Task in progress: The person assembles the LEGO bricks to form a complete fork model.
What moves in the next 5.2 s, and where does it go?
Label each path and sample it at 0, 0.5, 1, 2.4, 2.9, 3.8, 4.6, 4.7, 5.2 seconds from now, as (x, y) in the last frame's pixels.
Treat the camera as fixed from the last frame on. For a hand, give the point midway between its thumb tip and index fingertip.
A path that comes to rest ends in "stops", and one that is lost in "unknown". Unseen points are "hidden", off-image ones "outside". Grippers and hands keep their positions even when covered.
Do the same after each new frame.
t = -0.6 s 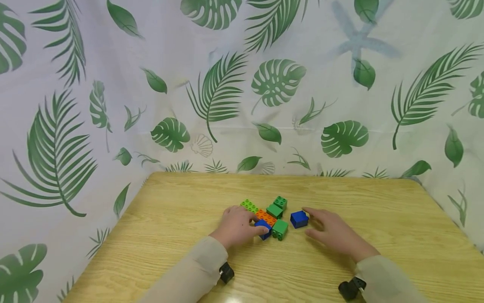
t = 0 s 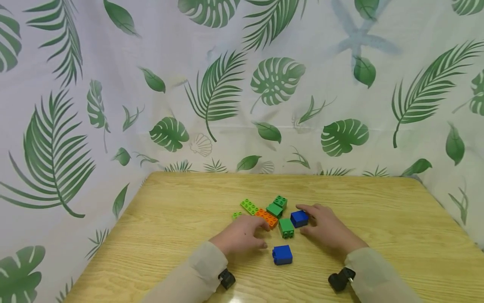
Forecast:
blue square brick: (282, 254) (283, 253) (276, 252) (256, 259) (259, 259) (263, 265) stops
blue square brick: (299, 219) (300, 219) (302, 220) (311, 225) (285, 240) (265, 253) stops
left hand: (274, 231) (286, 246) (281, 244) (265, 248) (266, 250) (268, 251) (269, 240) stops
right hand: (300, 211) (302, 212) (304, 214) (308, 211) (286, 227) (268, 241) stops

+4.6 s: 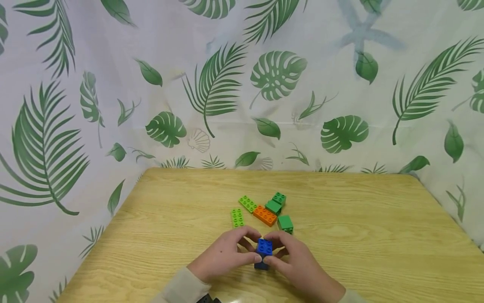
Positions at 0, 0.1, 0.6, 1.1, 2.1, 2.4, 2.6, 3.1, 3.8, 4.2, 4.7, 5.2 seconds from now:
blue square brick: (262, 263) (261, 265) (261, 264) (261, 264) (261, 266) (262, 267) (263, 267) (265, 267) (231, 254) (203, 233) (187, 219) (187, 216)
blue square brick: (265, 249) (264, 249) (263, 249) (262, 249) (262, 251) (263, 251) (264, 251) (264, 252) (229, 240) (201, 221) (185, 207) (185, 206)
left hand: (268, 237) (269, 237) (267, 239) (267, 241) (266, 243) (268, 243) (267, 244) (269, 248) (240, 235) (213, 217) (198, 204) (195, 197)

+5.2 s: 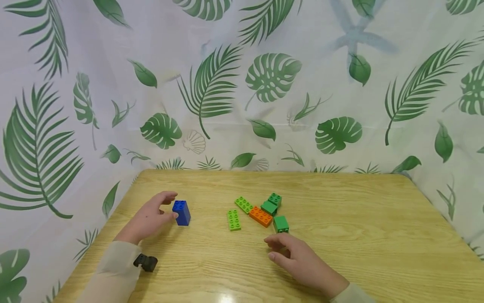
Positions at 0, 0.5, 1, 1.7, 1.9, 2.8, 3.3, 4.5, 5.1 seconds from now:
lime green flat plate: (234, 220) (234, 220) (234, 220) (246, 241) (251, 246) (264, 253) (274, 259) (277, 265) (277, 266)
lime green flat plate: (244, 205) (244, 205) (244, 205) (244, 205) (244, 205) (239, 231) (242, 251) (251, 265) (251, 264)
left hand: (191, 198) (207, 194) (231, 200) (245, 200) (248, 199) (242, 223) (245, 243) (253, 255) (254, 254)
right hand: (271, 237) (268, 236) (245, 227) (259, 241) (264, 244) (274, 245) (282, 249) (283, 254) (282, 253)

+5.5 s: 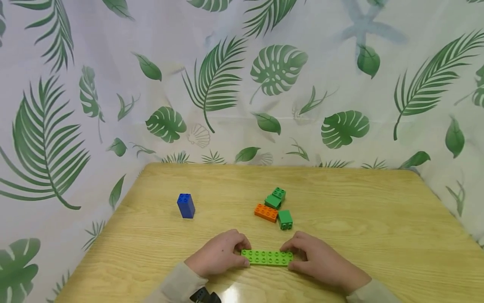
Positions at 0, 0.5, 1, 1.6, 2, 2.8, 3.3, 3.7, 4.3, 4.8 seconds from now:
green square brick: (285, 220) (285, 220) (285, 220) (285, 222) (287, 221) (292, 238) (293, 252) (291, 254) stops
left hand: (258, 248) (258, 248) (257, 246) (254, 238) (253, 237) (254, 247) stops
right hand: (286, 248) (286, 249) (290, 237) (285, 216) (285, 215) (290, 225) (290, 242) (288, 244) stops

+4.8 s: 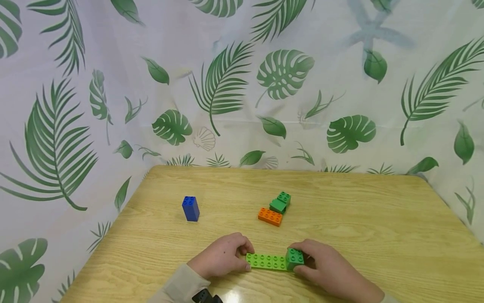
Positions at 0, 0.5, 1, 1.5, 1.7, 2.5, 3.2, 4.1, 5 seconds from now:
green square brick: (284, 199) (284, 199) (284, 199) (284, 199) (284, 199) (284, 199) (284, 199) (285, 202) (292, 220)
right hand: (292, 249) (292, 250) (294, 251) (291, 251) (291, 249) (303, 210) (289, 195) (287, 196) (294, 210)

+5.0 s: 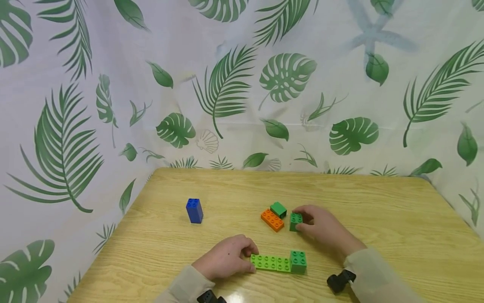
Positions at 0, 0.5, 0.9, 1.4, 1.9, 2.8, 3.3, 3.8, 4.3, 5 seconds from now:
green square brick: (296, 221) (296, 233) (287, 242) (281, 253) (280, 262) stops
left hand: (263, 253) (264, 253) (264, 253) (264, 255) (264, 257) (264, 255) (265, 254) (265, 253) (266, 236) (278, 202)
right hand: (297, 212) (297, 223) (289, 231) (282, 241) (282, 251) stops

